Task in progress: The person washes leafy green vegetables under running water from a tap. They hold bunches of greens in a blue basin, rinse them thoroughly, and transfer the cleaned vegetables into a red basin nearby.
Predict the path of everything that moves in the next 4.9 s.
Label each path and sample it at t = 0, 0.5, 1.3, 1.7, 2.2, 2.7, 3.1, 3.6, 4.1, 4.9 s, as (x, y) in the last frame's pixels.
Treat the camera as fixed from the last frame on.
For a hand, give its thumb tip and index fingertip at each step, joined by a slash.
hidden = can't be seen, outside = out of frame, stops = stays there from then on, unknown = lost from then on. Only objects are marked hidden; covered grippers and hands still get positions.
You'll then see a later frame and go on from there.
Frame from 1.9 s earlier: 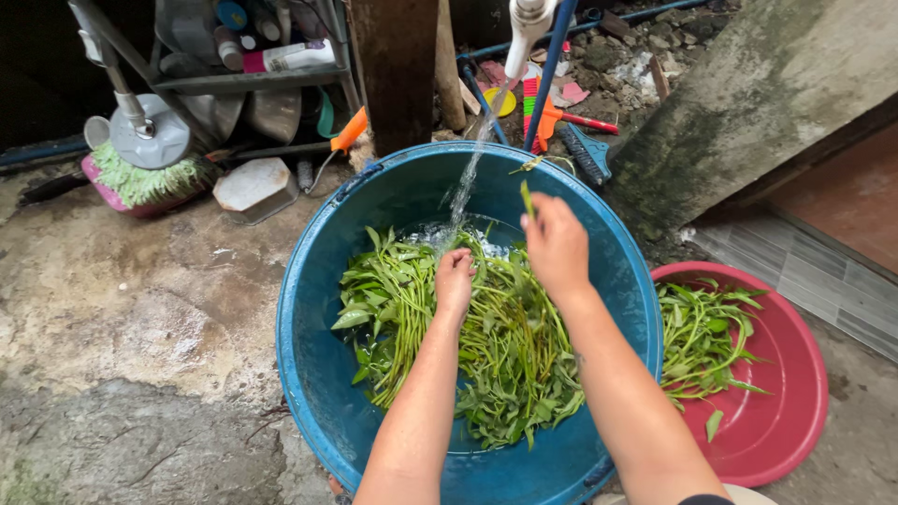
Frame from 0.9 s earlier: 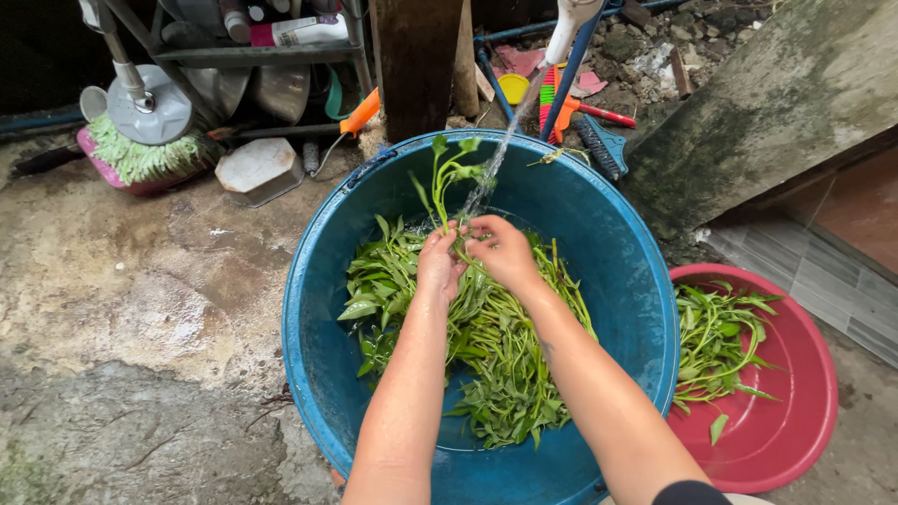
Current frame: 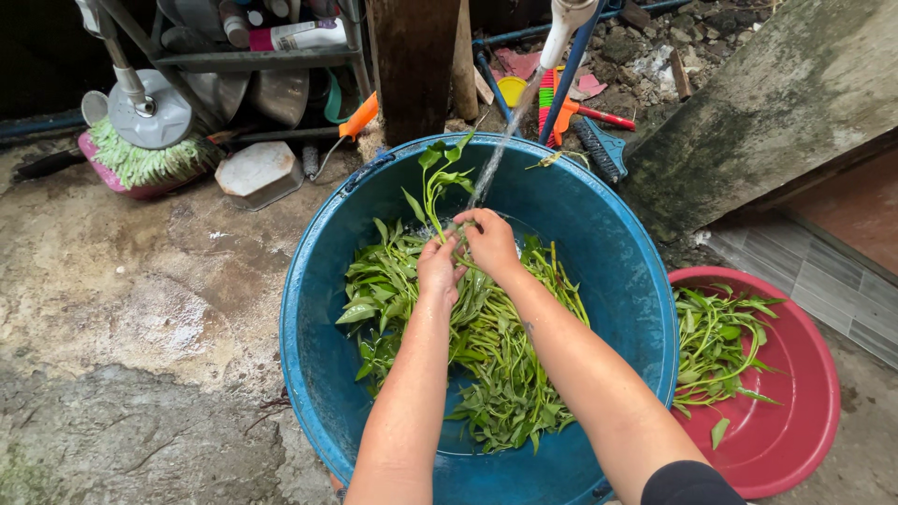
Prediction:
leafy water spinach sprig: (439, 194) (441, 194) (479, 212) (473, 255) (468, 242) (466, 240) (469, 240) (450, 241) (455, 237) (460, 251)
left hand: (452, 238)/(453, 233) (451, 239)/(453, 229) (463, 262)/(476, 261) (455, 260)/(451, 258) (449, 252)/(445, 253) (432, 246)/(433, 246) (440, 238)/(440, 243) (429, 246)/(433, 249) (435, 249)/(438, 251) (447, 258)/(452, 259)
right hand: (468, 228)/(459, 220) (462, 216)/(464, 227) (479, 220)/(480, 219) (470, 247)/(470, 237) (466, 234)/(465, 228) (458, 238)/(460, 233) (457, 246)/(459, 234) (456, 239)/(452, 231) (461, 233)/(459, 240) (467, 234)/(464, 238)

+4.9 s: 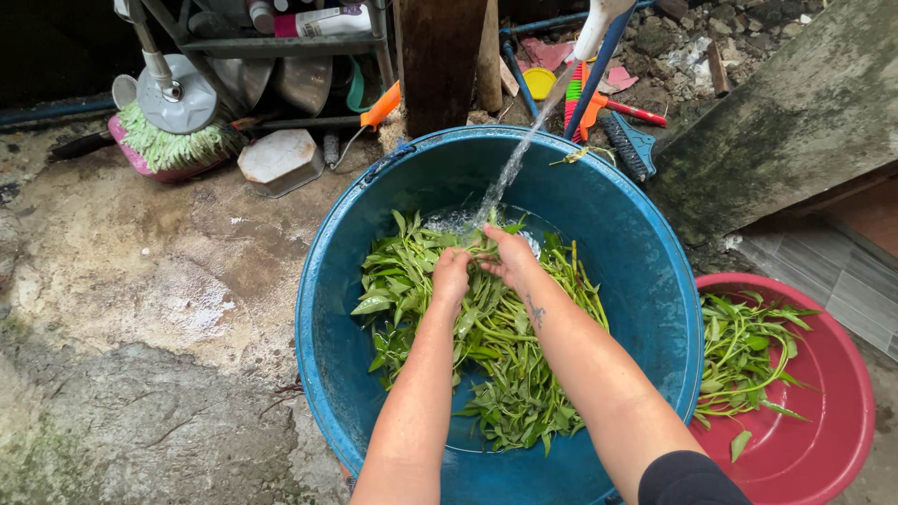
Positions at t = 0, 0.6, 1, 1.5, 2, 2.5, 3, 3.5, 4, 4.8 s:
leafy water spinach sprig: (478, 247) (478, 242) (479, 245) (477, 258) (479, 257) (484, 243) (482, 251) (484, 234) (481, 221) (482, 213)
left hand: (465, 253)/(470, 255) (466, 260)/(459, 239) (455, 232)/(453, 232) (465, 250)/(476, 254) (469, 252)/(478, 271) (463, 229)/(491, 241) (457, 223)/(471, 223) (473, 208)/(480, 200) (449, 208)/(470, 196) (491, 227)/(470, 197)
right hand: (486, 229)/(483, 233) (480, 224)/(478, 226) (474, 231)/(478, 231) (470, 243)/(473, 244) (475, 242)/(478, 239) (517, 193)/(477, 215) (503, 200)/(531, 189) (493, 189)/(484, 192) (503, 176)/(500, 177) (486, 196)/(483, 186)

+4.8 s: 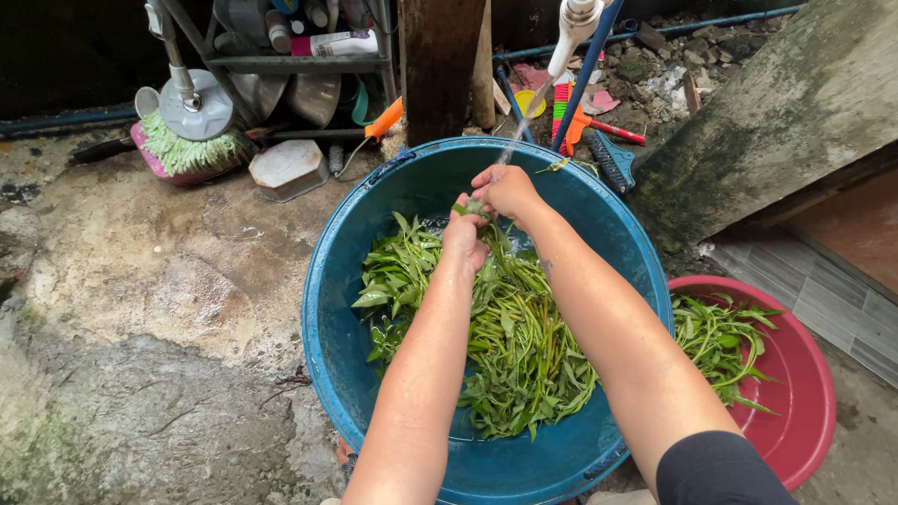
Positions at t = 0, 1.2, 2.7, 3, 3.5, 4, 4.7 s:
leafy water spinach sprig: (474, 212) (479, 233) (471, 197) (459, 197) (475, 200) (475, 210) (473, 221)
left hand: (482, 225)/(464, 197) (468, 204)/(477, 214) (449, 186)/(461, 182) (438, 190)/(448, 190) (475, 218)/(488, 222) (465, 205)/(482, 206) (449, 202)/(459, 207)
right hand: (478, 195)/(475, 186) (478, 199)/(473, 200) (494, 223)/(486, 235) (482, 195)/(480, 207) (484, 201)/(480, 200) (493, 217)/(495, 208) (485, 214)/(488, 217)

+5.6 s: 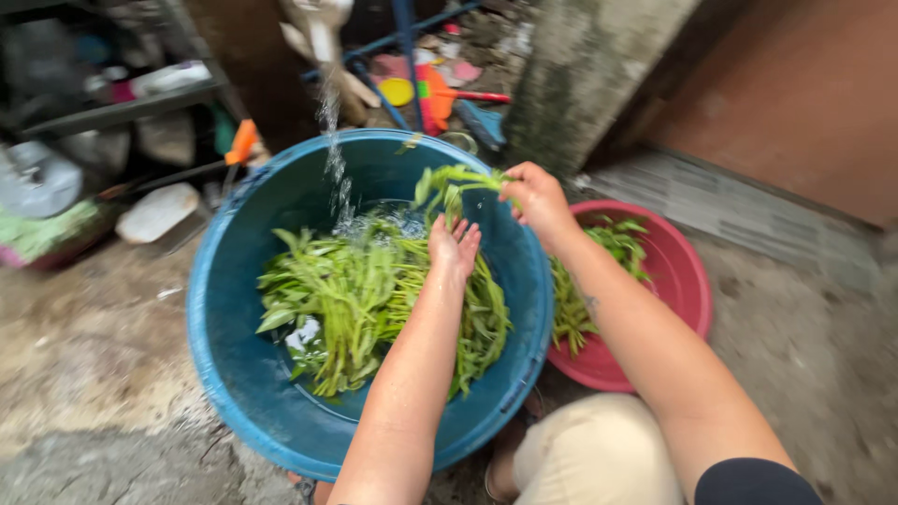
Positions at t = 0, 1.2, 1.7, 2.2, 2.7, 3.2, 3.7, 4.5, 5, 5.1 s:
leafy water spinach sprig: hidden hidden hidden (335, 287) (330, 205) (327, 202) (321, 202) (306, 217) (294, 210) (293, 208)
left hand: (439, 215)/(458, 215) (441, 254)/(448, 252) (346, 281)/(346, 279) (339, 293)/(323, 293) (344, 245)/(336, 240) (339, 244)/(330, 241) (331, 236)/(333, 236) (331, 243)/(336, 242) (356, 230)/(353, 234) (356, 231)/(351, 231)
right hand: (507, 188)/(505, 181) (484, 243)/(485, 234) (373, 280)/(371, 274) (339, 276)/(336, 274) (341, 221)/(340, 212) (349, 199)/(349, 192) (364, 180)/(371, 173) (337, 211)/(334, 208) (333, 227)/(344, 213) (338, 221)/(343, 212)

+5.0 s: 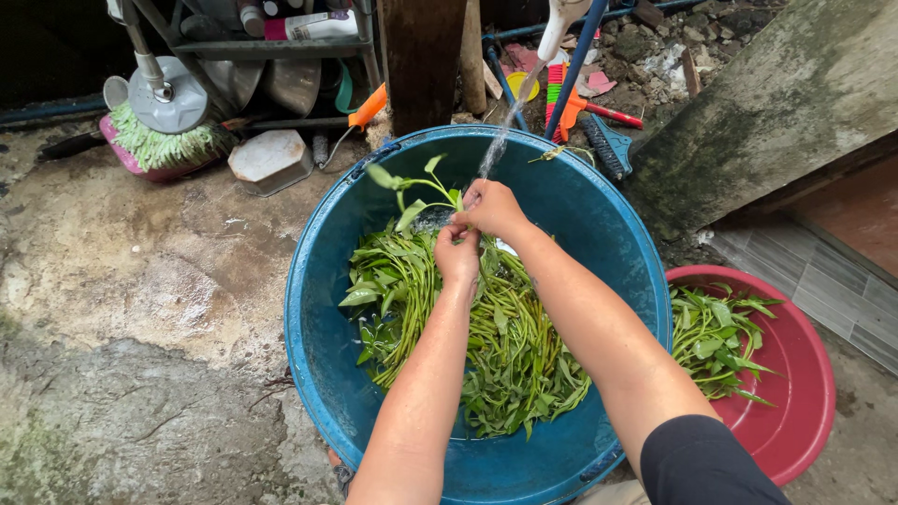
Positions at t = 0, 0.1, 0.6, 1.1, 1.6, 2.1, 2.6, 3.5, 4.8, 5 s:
leafy water spinach sprig: (421, 189) (420, 187) (433, 190) (450, 197) (450, 202) (469, 215) (466, 221) (452, 249) (455, 235) (450, 234)
left hand: (476, 226)/(471, 228) (476, 227)/(469, 226) (483, 231)/(477, 229) (455, 223)/(450, 217) (450, 219)/(450, 214) (460, 209)/(468, 211) (451, 220)/(455, 227) (467, 258)/(466, 263) (476, 257)/(477, 258) (476, 256)/(478, 257)
right hand: (456, 218)/(469, 205) (462, 213)/(468, 204) (467, 206)/(469, 191) (462, 227)/(466, 218) (464, 236)/(464, 228) (474, 244)/(476, 238) (474, 248)/(476, 241) (449, 234)/(453, 225) (463, 224)/(459, 219) (457, 225)/(459, 220)

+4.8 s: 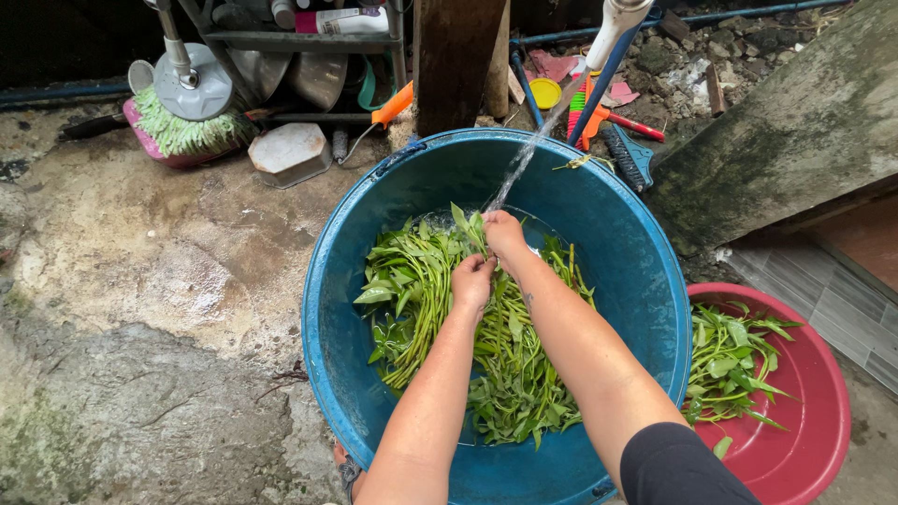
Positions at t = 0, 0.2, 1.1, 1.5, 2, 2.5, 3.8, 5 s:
leafy water spinach sprig: (473, 236) (468, 234) (472, 242) (479, 250) (478, 244) (495, 222) (798, 244) hidden
left hand: (494, 259)/(495, 260) (493, 258)/(495, 259) (488, 271)/(484, 268) (492, 275)/(484, 272) (486, 268)/(481, 260) (498, 246)/(495, 232) (742, 299)/(736, 299) (702, 332)/(708, 338)
right hand: (482, 225)/(478, 219) (476, 226)/(478, 221) (468, 235)/(486, 225) (478, 231)/(481, 228) (472, 223)/(481, 221) (497, 206)/(498, 211) (755, 295)/(762, 293) (703, 325)/(701, 313)

